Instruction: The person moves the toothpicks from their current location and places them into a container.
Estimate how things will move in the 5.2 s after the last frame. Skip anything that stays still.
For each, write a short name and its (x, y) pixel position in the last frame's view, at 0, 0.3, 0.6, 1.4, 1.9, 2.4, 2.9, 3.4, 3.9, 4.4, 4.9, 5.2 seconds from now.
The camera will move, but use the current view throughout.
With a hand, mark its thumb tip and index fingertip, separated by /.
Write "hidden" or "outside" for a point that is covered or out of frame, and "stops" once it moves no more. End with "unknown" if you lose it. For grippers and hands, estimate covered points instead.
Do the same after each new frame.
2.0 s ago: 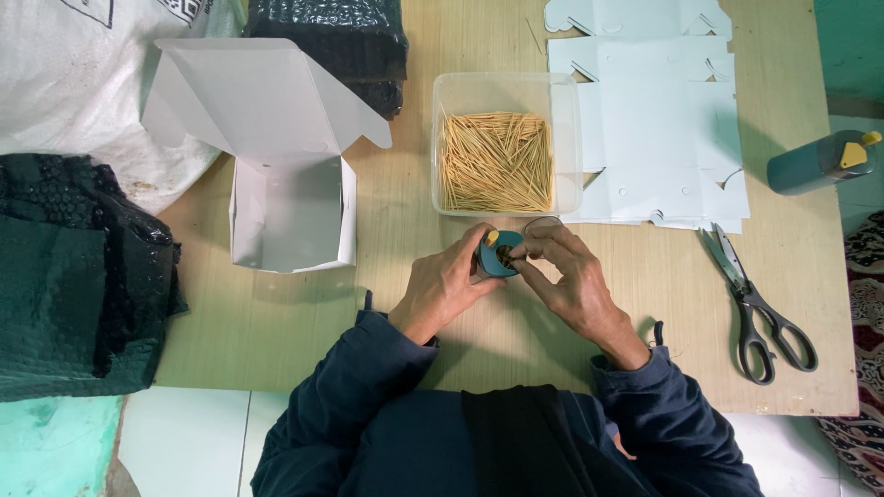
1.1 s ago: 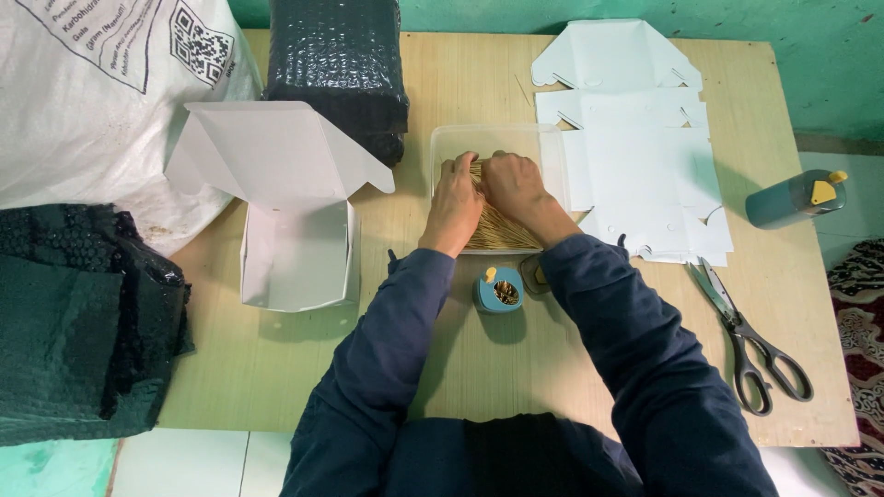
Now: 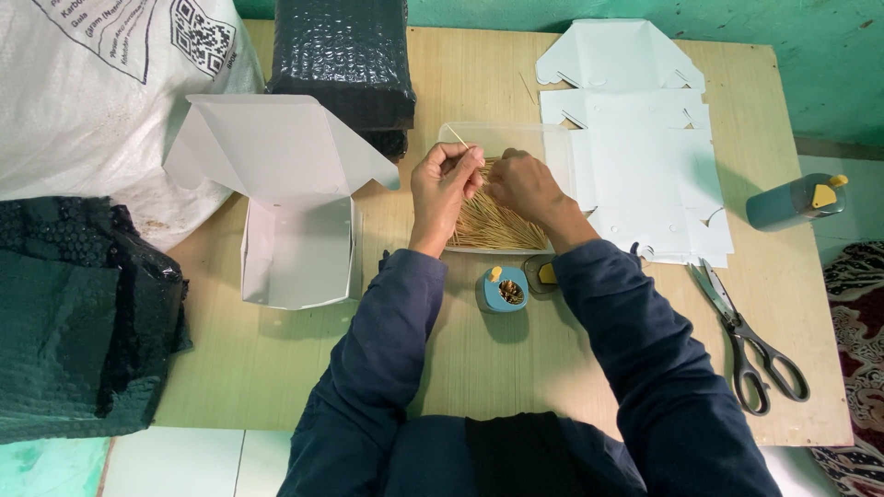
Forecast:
small bunch of toothpicks: (463, 142) (458, 138) (471, 138) (481, 148) (474, 141) (482, 147) (494, 151) (483, 133) (491, 136) (498, 134) (514, 160) (538, 218)
left hand: (478, 151)/(477, 151) (473, 147)/(473, 144) (482, 149)/(482, 144) (487, 163)/(490, 165) (483, 157)/(486, 155) (488, 164)/(494, 164) (493, 170)/(498, 170) (484, 153)/(489, 146) (493, 152)/(496, 147) (494, 151)/(499, 143) (507, 183)/(510, 169) (526, 242)/(533, 225)
right hand: (496, 187)/(494, 183) (489, 177)/(489, 178) (505, 144)/(500, 145) (495, 137)/(494, 139) (488, 175)/(487, 174) (508, 147)/(498, 142) (500, 141)/(499, 135) (493, 181)/(489, 177) (515, 139)/(514, 138) (500, 141)/(505, 133) (515, 173)/(516, 161) (543, 220)/(541, 199)

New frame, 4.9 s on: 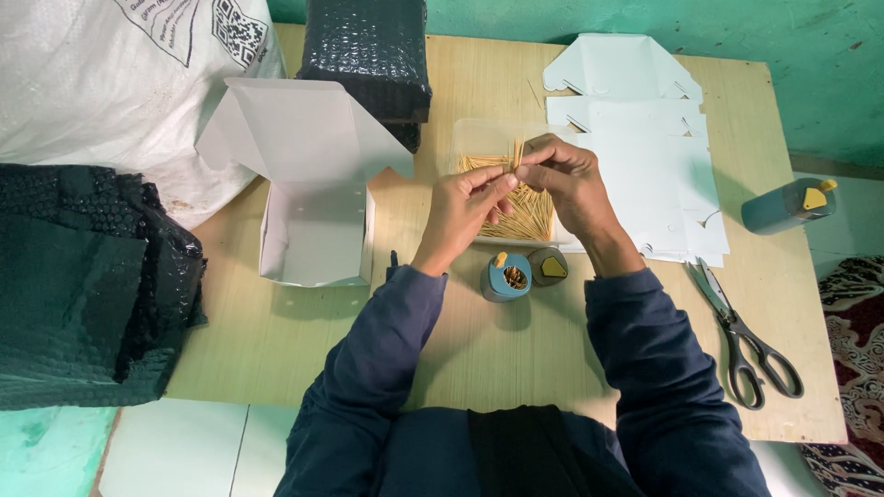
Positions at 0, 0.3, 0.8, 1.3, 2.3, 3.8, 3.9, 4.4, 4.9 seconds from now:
small bunch of toothpicks: (517, 160) (538, 213) (550, 244) (543, 264) (530, 280) (522, 281) (524, 279) hidden hidden
left hand: (510, 181)/(513, 169) (526, 234)/(533, 220) (543, 263)/(550, 251) (541, 272)/(539, 268) (517, 282)/(519, 279) (513, 287)/(519, 281) (518, 289)/(520, 284) (530, 185)/(536, 190) (522, 195)/(518, 192)
right hand: (518, 172)/(519, 162) (543, 214)/(540, 195) (551, 234)/(549, 228) (551, 255)/(555, 249) (542, 272)/(549, 278) (530, 276)/(532, 276) (533, 274)/(532, 273) (588, 139)/(562, 137) (593, 136)/(565, 129)

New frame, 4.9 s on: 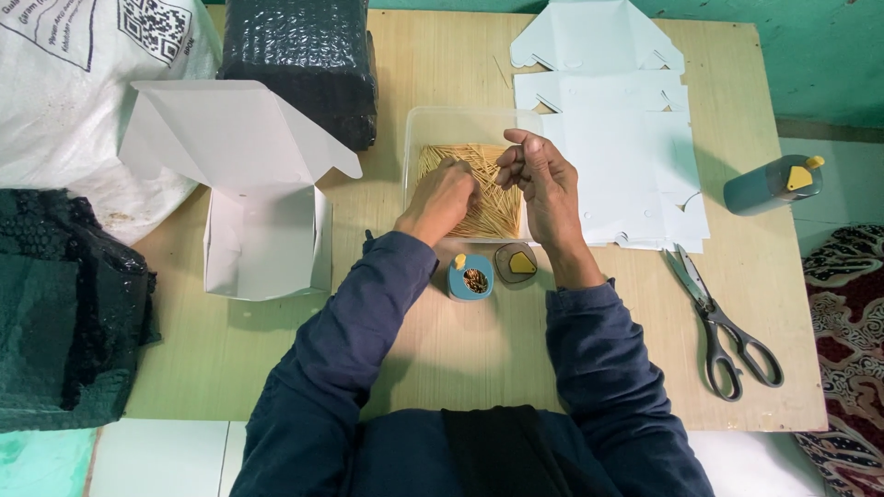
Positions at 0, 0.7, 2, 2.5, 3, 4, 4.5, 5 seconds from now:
small bunch of toothpicks: hidden hidden (492, 162) (521, 146) stops
left hand: (479, 197)/(475, 193) (480, 158)/(480, 167) (491, 166)/(486, 161) (521, 159)/(517, 141) (506, 174)/(500, 173) (500, 137)/(498, 96) (517, 137)/(523, 95) (485, 151)/(487, 158)
right hand: (536, 141)/(510, 132) (484, 175)/(483, 170) (502, 169)/(504, 163) (515, 159)/(510, 160) (527, 154)/(524, 149) (522, 158)/(519, 156) stops

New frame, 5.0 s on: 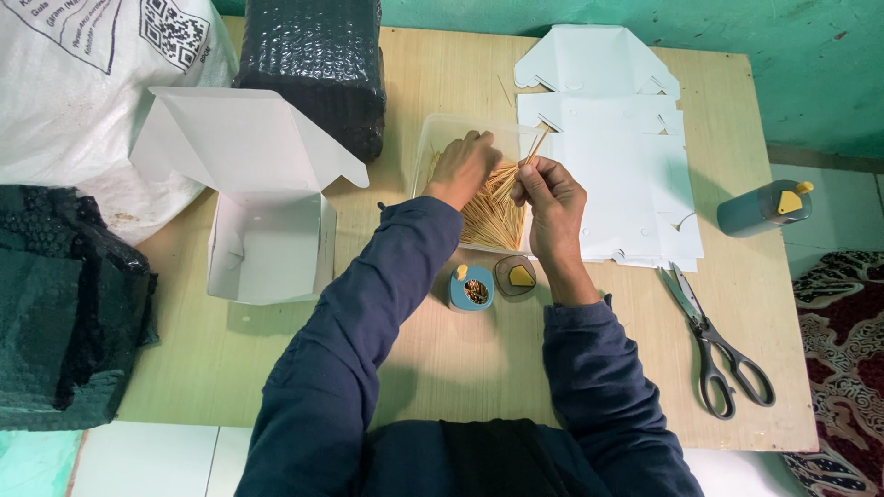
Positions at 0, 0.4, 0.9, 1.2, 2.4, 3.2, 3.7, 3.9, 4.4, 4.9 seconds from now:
small bunch of toothpicks: (532, 152) (531, 149) (531, 145) (523, 150) (460, 248) (498, 296) (493, 305) (496, 306) (498, 305) hidden
left hand: (490, 160)/(492, 167) (475, 165)/(480, 164) (510, 156)/(505, 149) (510, 164)/(507, 159) (467, 255)/(467, 253) (501, 306)/(505, 295) (487, 307)/(494, 290) (487, 312)/(490, 303) (491, 319)/(496, 314) (476, 187)/(485, 172)
right hand: (525, 166)/(521, 166) (524, 167)/(520, 167) (526, 164)/(523, 162) (521, 165)/(520, 166) (469, 260)/(468, 243) (502, 300)/(501, 296) (501, 310)/(501, 302) (504, 306)/(506, 299) (505, 309)/(506, 300) (499, 213)/(500, 208)

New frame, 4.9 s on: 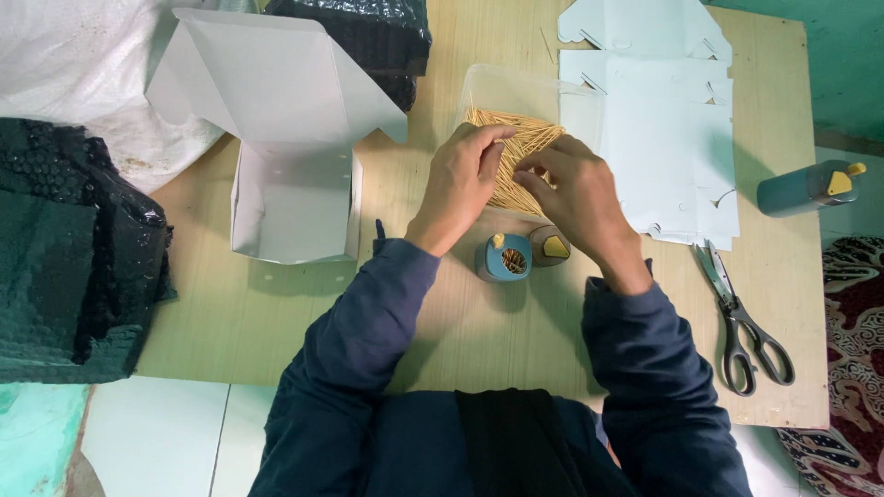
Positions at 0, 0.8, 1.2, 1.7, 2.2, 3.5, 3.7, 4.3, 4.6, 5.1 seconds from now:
small bunch of toothpicks: hidden (539, 136) (545, 149) (550, 135) (544, 130) (543, 118) (541, 116) (531, 104) (533, 106) (539, 108)
left hand: (499, 143)/(510, 127) (491, 139)/(515, 122) (547, 165)/(543, 161) (550, 159)/(548, 161) (547, 154)/(544, 154) (544, 140)/(541, 140) (542, 140)/(539, 139) stops
right hand: (520, 173)/(522, 167) (537, 146)/(537, 150) (542, 139)/(545, 138) (563, 124)/(561, 132) (549, 121)/(548, 126) (553, 105)/(552, 114) (544, 107)/(545, 116) (531, 158)/(527, 158) (549, 125)/(548, 129) (556, 103)/(554, 109)

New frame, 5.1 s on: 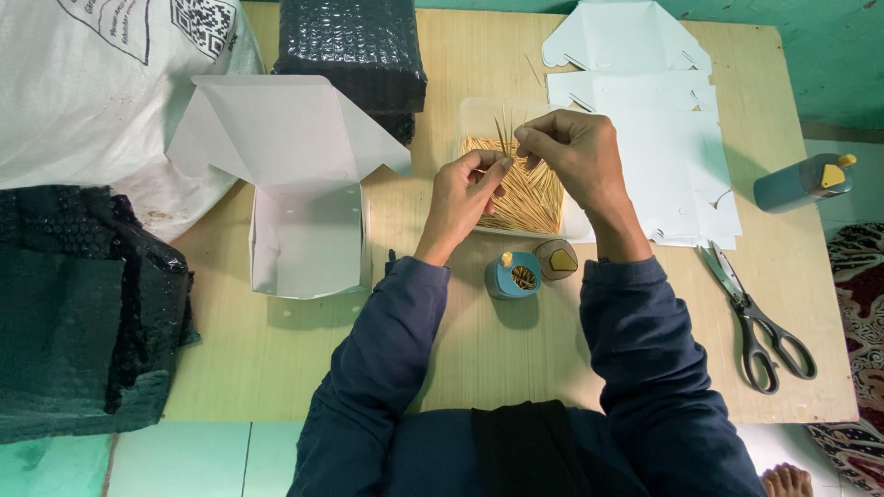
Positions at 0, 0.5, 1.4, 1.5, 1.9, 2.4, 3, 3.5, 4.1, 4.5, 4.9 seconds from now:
small bunch of toothpicks: (504, 138) (514, 148) (530, 273) (523, 277) (497, 288) (501, 288) hidden hidden hidden hidden hidden
wooden toothpick: hidden hidden hidden hidden hidden hidden hidden hidden (485, 141) (542, 125) (537, 129)
left hand: (506, 164)/(506, 165) (510, 172)/(513, 175) (519, 290)/(517, 285) (518, 289)/(511, 280) (493, 282)/(498, 274) (491, 286)/(497, 277) (477, 180)/(485, 179) (469, 186)/(467, 197) (467, 144)/(472, 130) (480, 183)/(474, 196) (479, 180)/(474, 196)
right hand: (518, 133)/(517, 138) (535, 134)/(536, 123) (539, 262)/(540, 258) (532, 265)/(532, 261) (502, 290)/(503, 293) (499, 295)/(504, 288) (502, 146)/(500, 150) (500, 151)/(496, 147) (506, 152)/(505, 145) (535, 133)/(529, 133) (529, 135)/(524, 134)

